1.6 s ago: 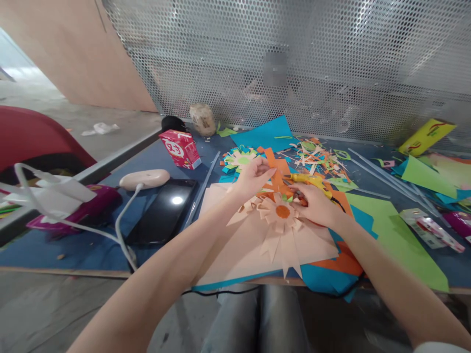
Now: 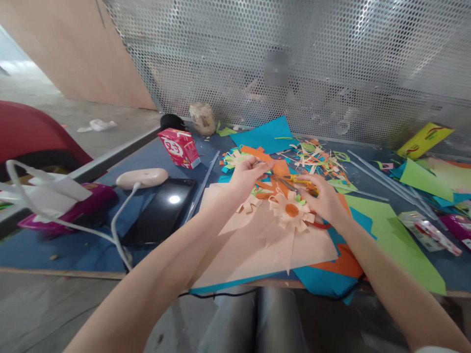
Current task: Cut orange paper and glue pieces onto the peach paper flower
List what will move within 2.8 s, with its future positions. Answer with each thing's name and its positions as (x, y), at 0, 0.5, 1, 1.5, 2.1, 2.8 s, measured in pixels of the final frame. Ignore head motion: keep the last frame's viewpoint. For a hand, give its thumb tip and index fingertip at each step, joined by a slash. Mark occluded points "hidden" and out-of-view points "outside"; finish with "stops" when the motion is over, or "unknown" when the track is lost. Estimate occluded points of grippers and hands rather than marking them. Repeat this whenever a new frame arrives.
orange paper strip: (260, 156) (276, 167) (273, 163) (274, 166) (278, 170) (263, 158)
left hand: (274, 162)/(269, 164) (290, 177)/(285, 175) (283, 173)/(277, 173) (283, 176)/(284, 175) (283, 179)/(285, 177) (272, 166)/(267, 166)
right hand: (300, 189)/(296, 181) (292, 197)/(290, 191) (294, 193)/(292, 192) (299, 190)/(293, 184) (312, 183)/(305, 182) (347, 160)/(347, 153)

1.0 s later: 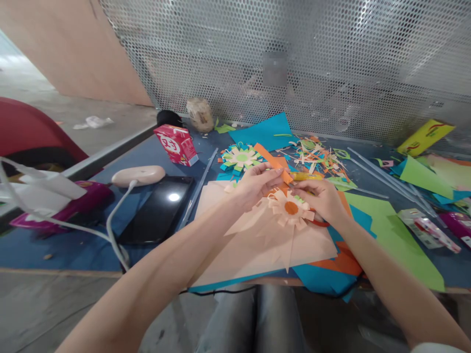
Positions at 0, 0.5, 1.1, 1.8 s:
orange paper strip: (272, 161) (273, 163) (277, 167) (262, 155)
left hand: (282, 170)/(277, 170) (283, 174)/(283, 173) (282, 177)/(285, 175) (272, 164)/(266, 164)
right hand: (294, 191)/(292, 190) (299, 188)/(293, 181) (312, 181)/(304, 180) (347, 157)/(348, 150)

